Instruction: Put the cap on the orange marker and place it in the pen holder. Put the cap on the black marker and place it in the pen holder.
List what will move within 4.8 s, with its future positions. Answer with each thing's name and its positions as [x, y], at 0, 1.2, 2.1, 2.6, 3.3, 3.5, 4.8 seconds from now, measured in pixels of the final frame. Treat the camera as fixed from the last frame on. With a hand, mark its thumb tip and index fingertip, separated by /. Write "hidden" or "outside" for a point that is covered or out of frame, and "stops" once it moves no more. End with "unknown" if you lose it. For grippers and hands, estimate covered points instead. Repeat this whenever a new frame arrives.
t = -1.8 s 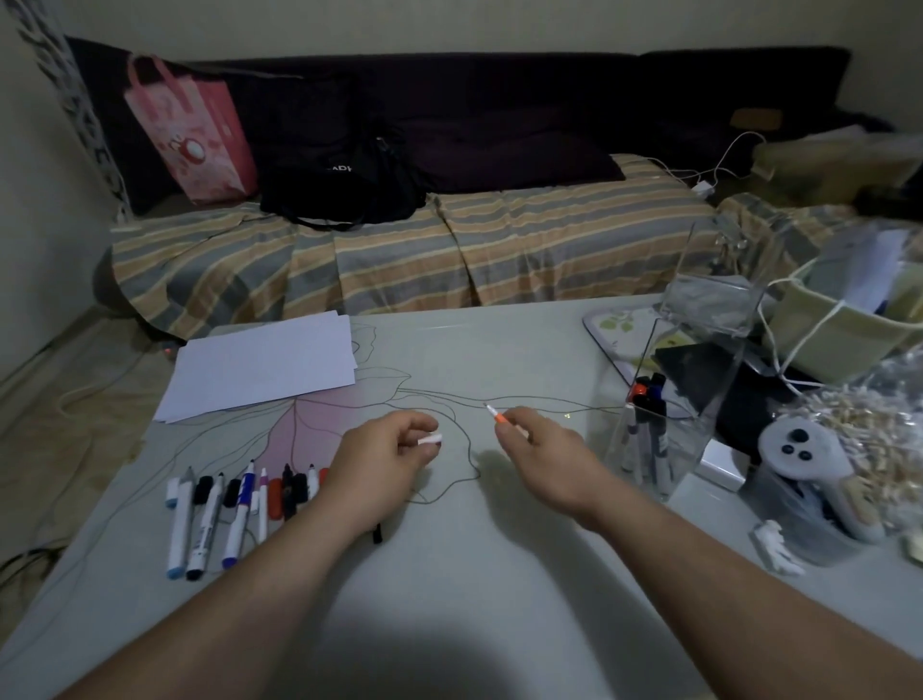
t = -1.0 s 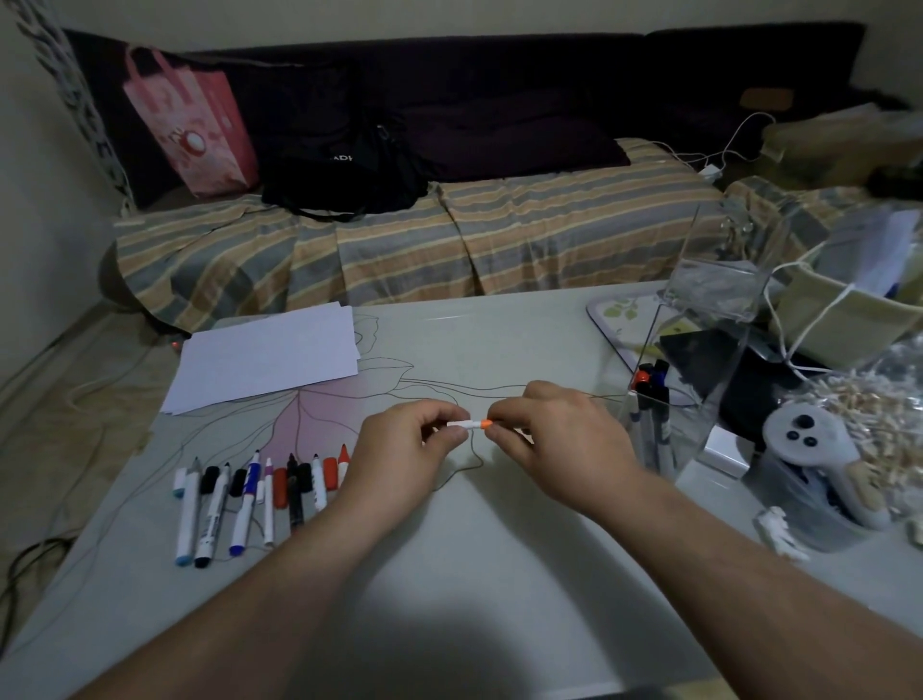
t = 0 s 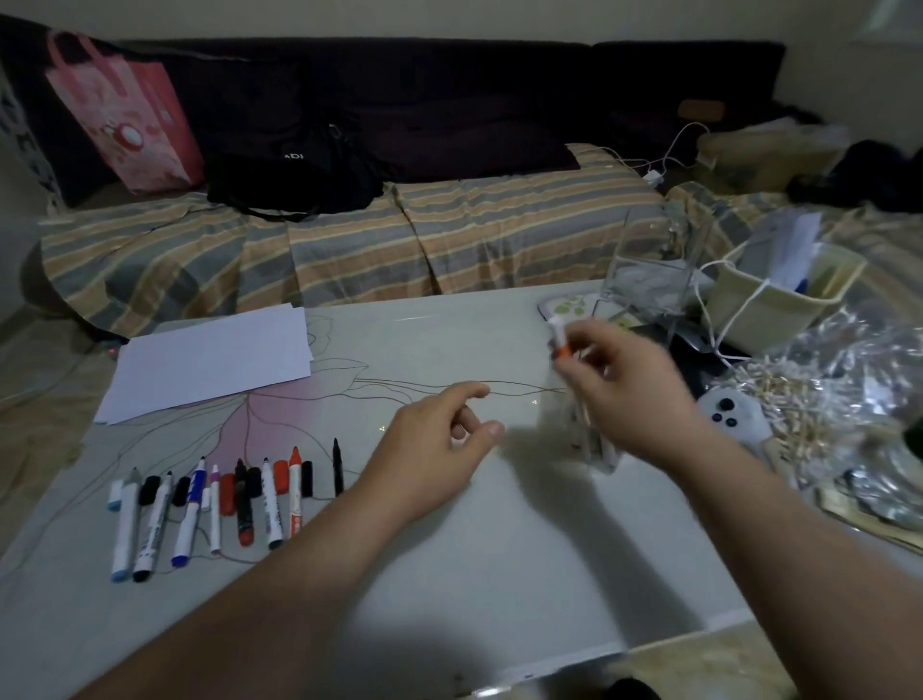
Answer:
thin white marker with orange band: [571, 369] [605, 423] stops
small white cap: [558, 335] [604, 402] stops
slim all-black marker: [337, 468] [337, 468] [423, 457] [436, 421] [494, 447] [476, 427] [440, 425]
slim black cap: [307, 479] [307, 479] [351, 479] [410, 472] [440, 504] [411, 458] [415, 424]
left hand: [498, 424]/[493, 392] [277, 459]/[297, 454] [337, 489]/[362, 461] [367, 446]/[387, 441] [430, 504]/[460, 487] [419, 468]/[432, 455] [417, 424]/[426, 421]
right hand: [556, 358]/[552, 358] [363, 483]/[354, 475] [455, 477]/[446, 466] [439, 426]/[436, 429] [501, 464]/[490, 457] [484, 425]/[471, 440] [432, 427]/[435, 422]

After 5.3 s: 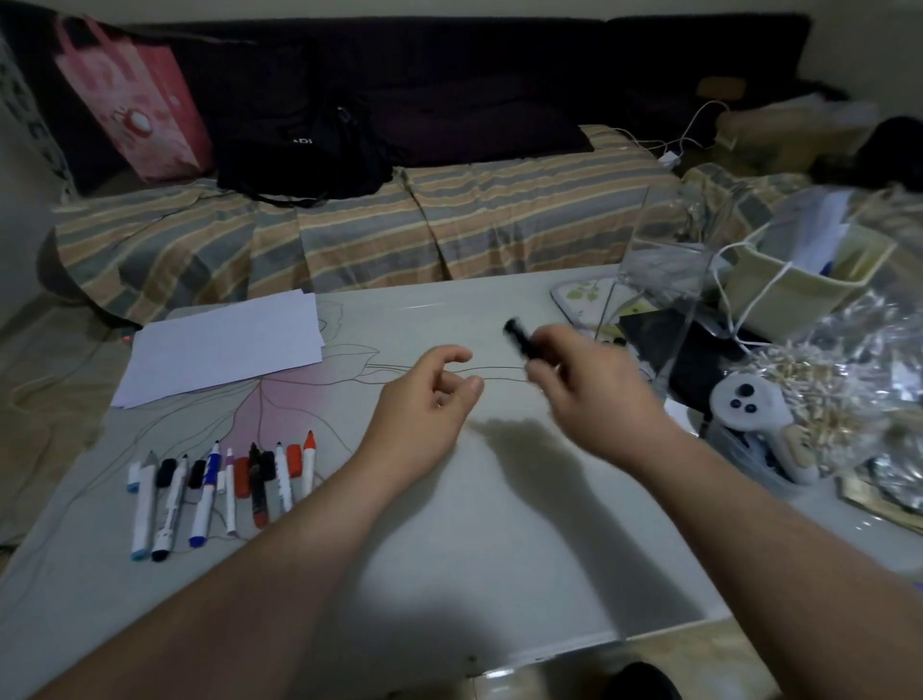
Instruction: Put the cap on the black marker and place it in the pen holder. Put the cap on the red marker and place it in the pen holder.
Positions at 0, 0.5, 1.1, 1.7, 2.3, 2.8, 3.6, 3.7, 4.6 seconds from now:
slim all-black marker: [539, 355] [586, 388] [637, 425] stops
slim black cap: [516, 335] hidden hidden [654, 389] stops
white marker with red tip: [309, 463] [309, 463] [309, 463] [309, 463] [383, 443] [431, 397] [436, 412] [437, 407] [661, 329]
bright red cap: [294, 460] [294, 460] [294, 460] [294, 460] [311, 458] [375, 435] [417, 409] [417, 404] [683, 287]
left hand: [478, 381]/[474, 359] [549, 447]/[568, 441] [527, 446]/[543, 441] [274, 436]/[291, 431] [328, 471]/[327, 443] [376, 450]/[387, 433] [419, 408]/[414, 423] [420, 402]/[412, 420] [547, 428]/[562, 417]
right hand: [531, 364]/[529, 350] [633, 370]/[625, 326] [632, 361]/[623, 365] [324, 488]/[326, 477] [386, 472]/[390, 466] [443, 395]/[447, 386] [423, 418]/[452, 421] [422, 414]/[448, 415] [663, 316]/[680, 265]

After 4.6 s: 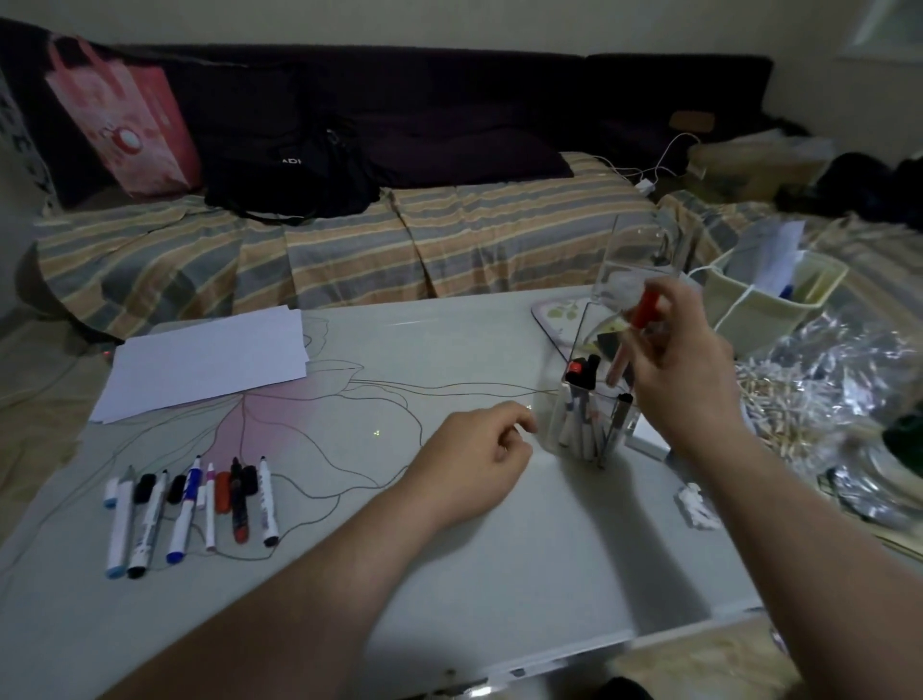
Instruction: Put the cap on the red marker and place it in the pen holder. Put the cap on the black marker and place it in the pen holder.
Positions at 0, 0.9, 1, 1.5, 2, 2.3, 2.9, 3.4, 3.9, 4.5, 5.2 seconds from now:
white marker with red tip: [627, 346] [595, 418] stops
bright red cap: [646, 307] [602, 385] [593, 386] [542, 393] stops
white marker with black tip: [267, 502] [267, 502] [267, 502] [267, 502] [255, 473] [260, 474] [398, 399] [420, 389] [414, 401] [419, 412] [549, 363]
thick black cap: [249, 481] [249, 481] [249, 481] [246, 477] [243, 473] [255, 475] [305, 405] [364, 399] [379, 408] [405, 414] [542, 328]
left hand: [522, 441]/[537, 429] [494, 447]/[515, 446] [475, 448]/[497, 447] [243, 453]/[268, 441] [260, 482]/[255, 454] [274, 482]/[263, 462] [301, 406]/[312, 395] [372, 406]/[382, 389] [388, 418]/[398, 397] [410, 419]/[420, 407] [513, 377]/[515, 341]
right hand: [630, 334]/[644, 287] [587, 373]/[589, 377] [569, 378]/[569, 366] [336, 495]/[335, 478] [280, 509]/[291, 483] [298, 532]/[269, 485] [426, 420]/[429, 403] [439, 391]/[439, 393] [425, 403]/[429, 398] [425, 415]/[440, 419] [547, 360]/[539, 333]

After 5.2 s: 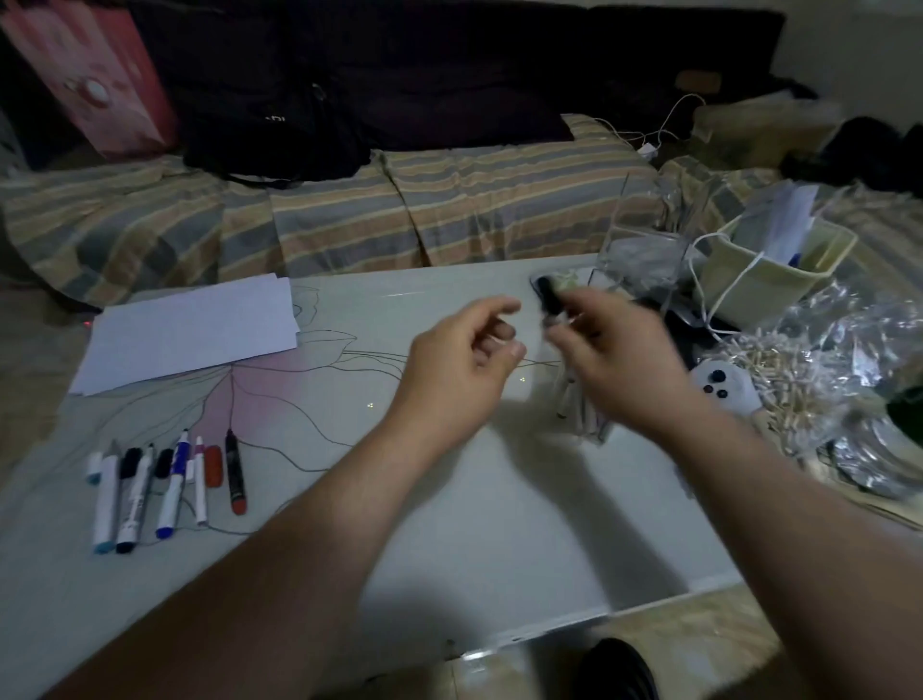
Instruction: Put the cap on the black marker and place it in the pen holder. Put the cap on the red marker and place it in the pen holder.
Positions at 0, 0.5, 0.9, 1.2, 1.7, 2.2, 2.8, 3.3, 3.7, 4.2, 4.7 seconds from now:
black marker with red end: [235, 472] [235, 472] [235, 472] [235, 472] [235, 472] [254, 453] [392, 431] [406, 393] [416, 388] [416, 384] [407, 379]
dark red cap: [213, 466] [213, 466] [213, 466] [213, 466] hidden hidden [301, 458] [340, 394] [369, 398] [366, 389] [386, 382]
clear plastic pen holder with lid: [598, 354] [598, 354] [587, 350] [546, 349] stops
left hand: [517, 347]/[519, 308] [537, 432]/[555, 413] [511, 435]/[526, 423] [435, 419]/[450, 407] [213, 437]/[233, 432] [228, 465]/[237, 450] [322, 484]/[305, 453] [352, 407]/[355, 385] [383, 407]/[388, 385] [375, 399]/[385, 377] [377, 365]/[385, 395]
right hand: [552, 329]/[544, 300] [612, 345]/[612, 359] [567, 372]/[575, 351] [514, 370]/[525, 320] [281, 482]/[278, 459] [262, 502]/[275, 479] [413, 459]/[411, 433] [401, 388]/[403, 397] [405, 384]/[410, 389] [408, 379]/[416, 383] [395, 382]/[407, 384]

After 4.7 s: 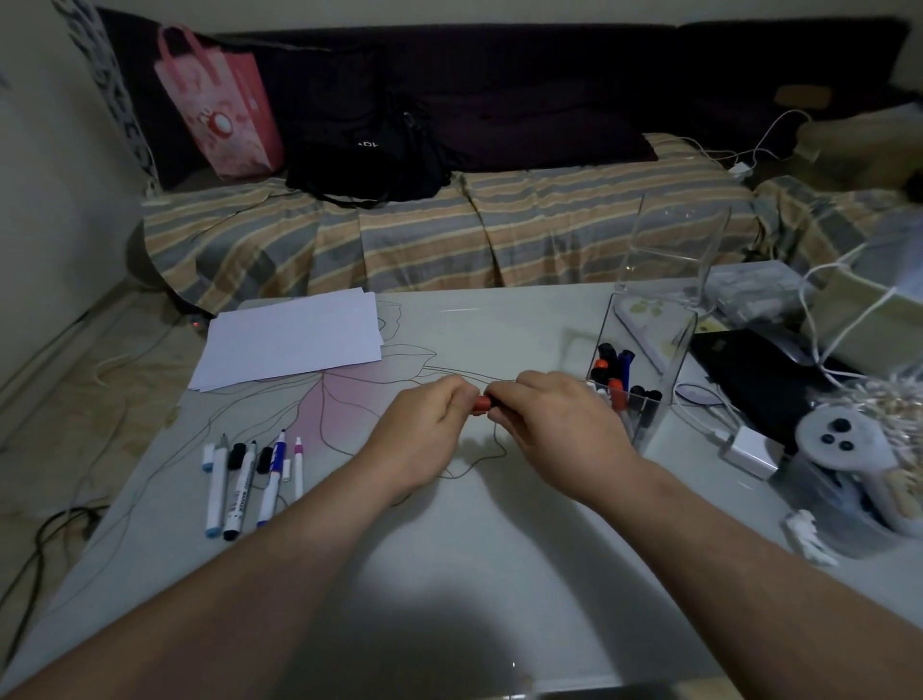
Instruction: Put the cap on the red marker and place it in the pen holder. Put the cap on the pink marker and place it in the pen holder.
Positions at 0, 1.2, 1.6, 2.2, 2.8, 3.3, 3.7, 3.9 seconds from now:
black marker with red end: [499, 403] [643, 360] hidden hidden hidden hidden hidden hidden
dark red cap: [479, 404] [630, 325] [635, 352] [644, 394] stops
thin white marker with pink band: [298, 469] [298, 469] [298, 469] [298, 469] [313, 491] [413, 450] [491, 423] [473, 385]
small white cap: [287, 468] [287, 468] [287, 468] hidden hidden [385, 482] [406, 429] [413, 414]
left hand: [469, 386]/[476, 417] [585, 431]/[596, 375] [579, 467]/[592, 391] [287, 456]/[312, 445] [308, 461]/[335, 453] [386, 485]/[381, 477] [401, 438]/[414, 429] [409, 422]/[419, 412]
right hand: [487, 405]/[495, 407] [627, 354]/[634, 323] [655, 370]/[667, 377] [410, 456]/[395, 443] [382, 471]/[367, 464] [427, 482]/[437, 474] [501, 431]/[508, 437] [486, 387]/[481, 394]

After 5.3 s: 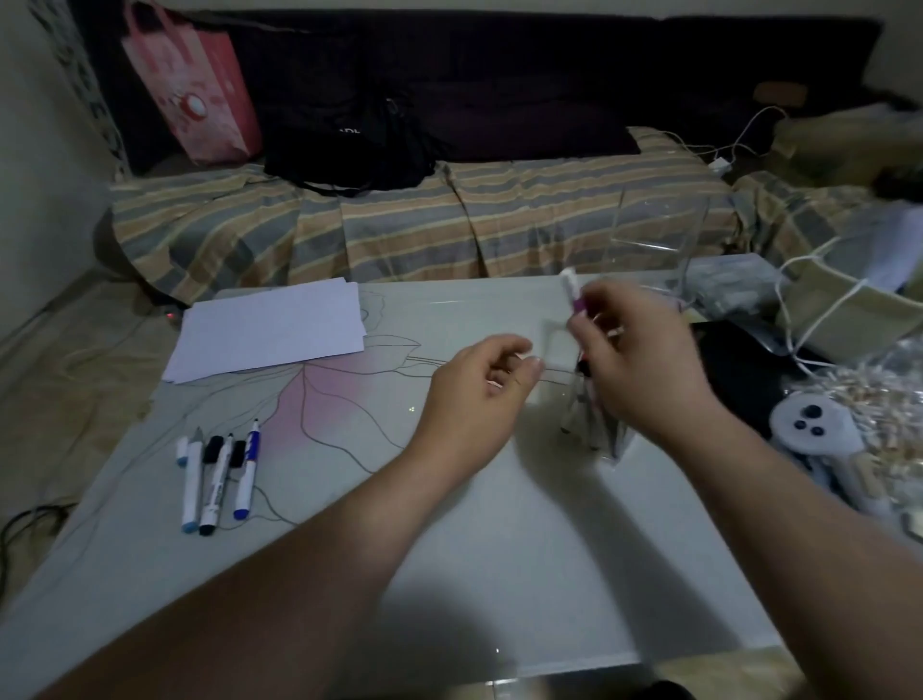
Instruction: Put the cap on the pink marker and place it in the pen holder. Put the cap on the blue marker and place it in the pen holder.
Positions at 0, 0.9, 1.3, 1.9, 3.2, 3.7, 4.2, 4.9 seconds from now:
white marker with blue band: [248, 471] [248, 471] [248, 471] [280, 473] [421, 400] [445, 401] [437, 395] [652, 315]
dark navy cap: [238, 453] [238, 453] hidden hidden [383, 411] [419, 402] [429, 394] [673, 257]
left hand: [536, 363]/[531, 345] [487, 402]/[505, 386] [282, 460]/[294, 438] [298, 438]/[315, 428] [384, 428]/[398, 407] [423, 407]/[433, 385] [428, 389]/[427, 400] [574, 414]/[588, 363]
right hand: [571, 319]/[571, 305] [581, 356]/[561, 336] [424, 420]/[397, 406] [362, 498]/[349, 466] [445, 390]/[457, 407] [446, 403]/[457, 395] [442, 404]/[454, 398] [648, 284]/[670, 218]

